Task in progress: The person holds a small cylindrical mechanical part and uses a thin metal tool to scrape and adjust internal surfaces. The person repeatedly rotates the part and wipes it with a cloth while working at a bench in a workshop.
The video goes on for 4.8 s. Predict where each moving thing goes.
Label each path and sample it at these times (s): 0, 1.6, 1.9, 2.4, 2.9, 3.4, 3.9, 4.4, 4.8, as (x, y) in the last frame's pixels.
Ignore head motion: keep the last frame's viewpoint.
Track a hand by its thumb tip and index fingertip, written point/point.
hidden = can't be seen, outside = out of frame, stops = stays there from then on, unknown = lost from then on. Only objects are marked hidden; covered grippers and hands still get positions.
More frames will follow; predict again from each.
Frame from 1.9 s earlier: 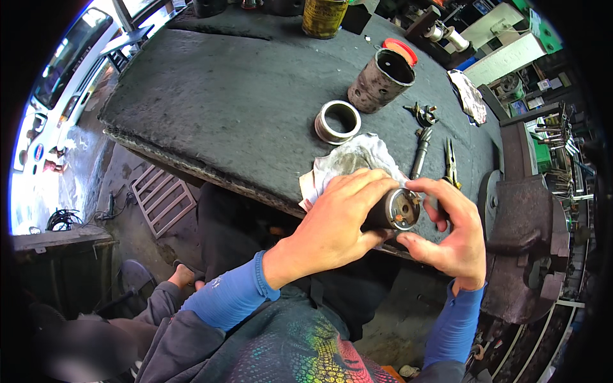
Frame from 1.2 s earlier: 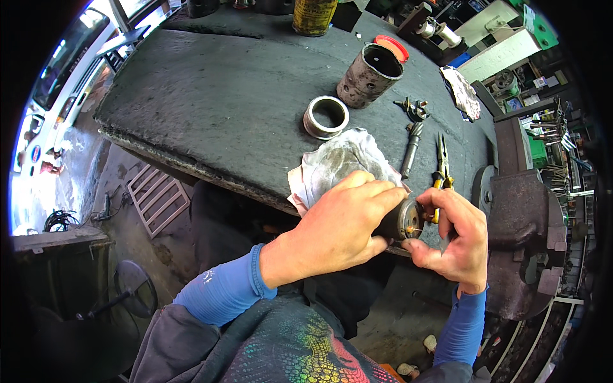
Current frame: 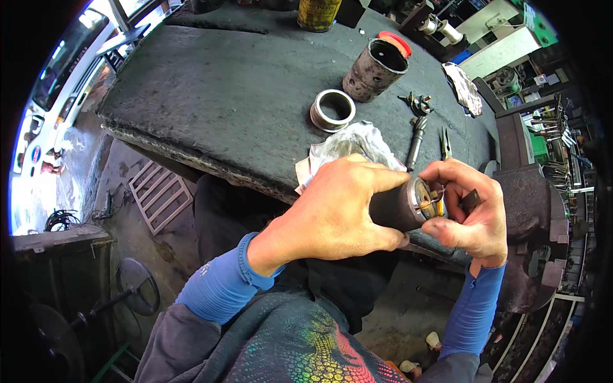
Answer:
cylindrical metal part with brass terminals: (402, 204) (362, 227) (357, 227) (357, 203) (368, 191) (373, 192) (376, 195) (378, 194) (383, 190)
thin flat metal file: (470, 201) (419, 258) (412, 255) (402, 249) (412, 256) (436, 250) (404, 235) (404, 222) (413, 227)
left hand: (391, 239)/(404, 179) (354, 259)/(374, 213) (351, 264)/(369, 212) (360, 234)/(378, 182) (371, 222)/(381, 158) (387, 220)/(385, 169) (385, 226)/(391, 173) (389, 224)/(393, 172) (391, 217)/(395, 168)
right hand: (423, 235)/(424, 174) (410, 262)/(410, 244) (405, 260)/(405, 242) (396, 256)/(400, 239) (412, 259)/(413, 238) (436, 257)/(427, 225) (391, 240)/(409, 220) (396, 238)/(408, 218) (401, 225)/(409, 208)

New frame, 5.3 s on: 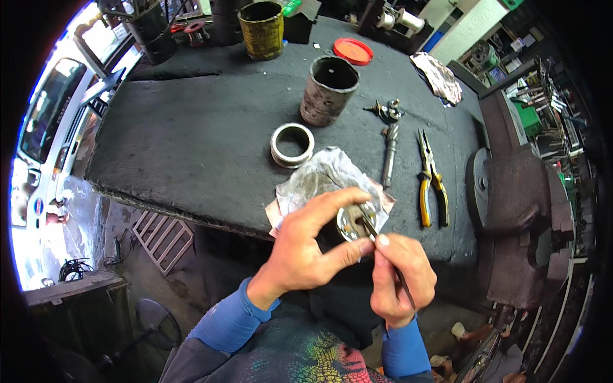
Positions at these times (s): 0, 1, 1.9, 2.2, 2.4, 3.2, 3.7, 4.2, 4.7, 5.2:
thin flat metal file: (388, 259) (395, 251) (389, 244) (384, 262) (385, 262) (392, 260) (387, 266) (393, 251) (383, 258) (392, 262)

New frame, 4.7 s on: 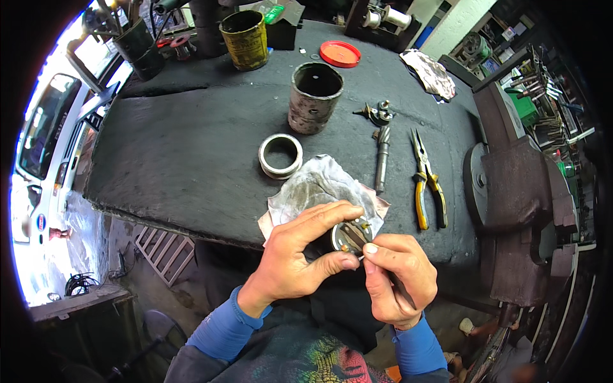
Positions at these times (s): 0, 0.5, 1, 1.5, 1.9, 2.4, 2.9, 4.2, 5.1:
cylindrical metal part with brass terminals: (347, 238) (348, 238) (345, 248) (295, 213) (328, 200) (324, 191) (308, 211) (352, 243) (363, 247)
thin flat metal file: (380, 266) (390, 270) (400, 281) (377, 261) (375, 244) (369, 235) (382, 242) (402, 287) (411, 289)
left hand: (360, 270)/(354, 211) (358, 270)/(354, 213) (357, 284)/(349, 224) (307, 224)/(304, 190) (323, 219)/(310, 182) (318, 212)/(310, 176) (320, 217)/(310, 182) (366, 267)/(361, 215) (375, 269)/(368, 217)
right hand: (370, 262)/(371, 250) (378, 270)/(378, 257) (387, 282)/(389, 266) (361, 266)/(371, 255) (354, 248)/(358, 244) (349, 239)/(353, 236) (369, 244)/(374, 240) (386, 275)/(391, 265) (391, 276)/(393, 261)

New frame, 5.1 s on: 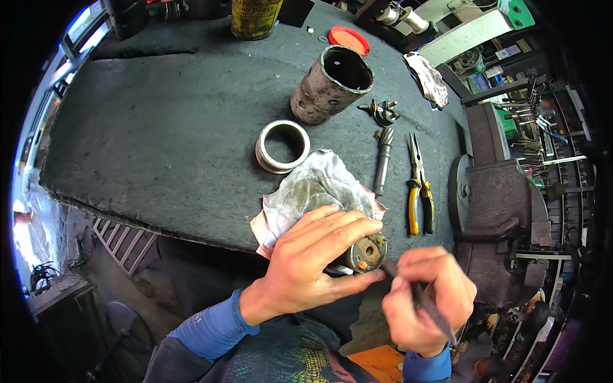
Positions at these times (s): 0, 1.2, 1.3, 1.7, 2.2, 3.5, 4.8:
cylindrical metal part with brass terminals: (363, 253) (361, 254) (358, 254) (351, 253) (347, 257) (349, 245) (354, 251)
thin flat metal file: (419, 298) (411, 296) (417, 283) (413, 276) (443, 274) (395, 271) (388, 268)
left hand: (372, 274)/(373, 224) (370, 274)/(370, 224) (367, 273)/(367, 223) (361, 271)/(358, 223) (359, 280)/(354, 226) (366, 279)/(361, 216) (372, 283)/(362, 221)
right hand: (396, 285)/(404, 272) (392, 279)/(405, 274) (390, 277)/(402, 271) (385, 277)/(397, 270) (433, 279)/(429, 266) (388, 281)/(399, 258) (376, 263)/(391, 262)

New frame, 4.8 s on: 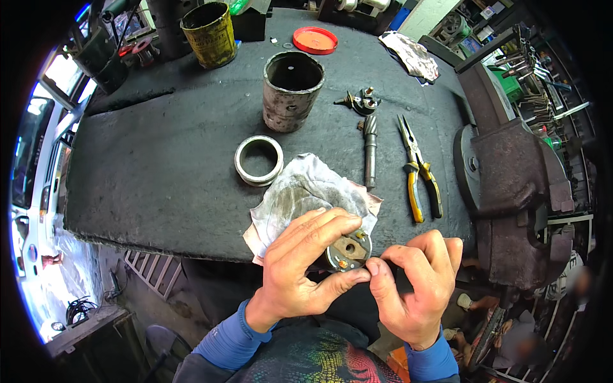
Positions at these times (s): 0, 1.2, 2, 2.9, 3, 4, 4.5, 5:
thin flat metal file: (385, 264) (387, 260) (386, 263) (389, 266) (391, 259) (386, 261) (363, 248) (362, 241)
left hand: (370, 281)/(350, 218) (369, 276)/(354, 219) (369, 277)/(354, 219) (372, 284)/(356, 223) (371, 282)/(355, 222) (371, 279)/(356, 219) (368, 274)/(360, 218) (368, 271)/(362, 214)
right hand: (372, 260)/(386, 257) (373, 256)/(386, 257) (372, 256)/(384, 258) (373, 263)/(387, 263) (374, 258)/(387, 259) (374, 255)/(385, 253) (389, 269)/(386, 250) (385, 267)/(385, 249)

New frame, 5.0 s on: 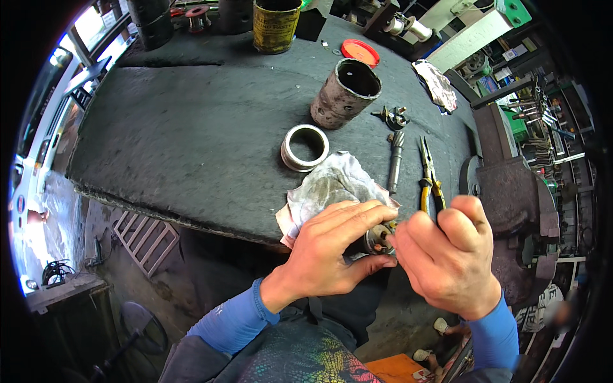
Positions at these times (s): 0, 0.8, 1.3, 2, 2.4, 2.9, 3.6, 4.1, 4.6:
cylindrical metal part with brass terminals: (375, 240) (377, 238) (372, 239) (368, 238) (366, 237) (366, 241) (365, 250) (366, 245) (366, 242)
thin flat metal file: (391, 233) (420, 247) (402, 258) (387, 252) (389, 255) (386, 256) (376, 259) (377, 251) (377, 247)
left hand: (384, 264)/(392, 211) (388, 264)/(391, 211) (383, 263)/(384, 212) (382, 266)/(378, 213) (377, 265)/(374, 213) (380, 268)/(376, 217) (381, 274)/(380, 225) (383, 269)/(378, 219) (382, 270)/(374, 216)
right hand: (407, 258)/(411, 241) (410, 250)/(420, 245) (396, 249)/(407, 248) (388, 250)/(400, 246) (387, 254)/(401, 246) (387, 258)/(401, 249) (374, 266)/(390, 250) (379, 257)/(394, 247) (376, 251)/(392, 241)

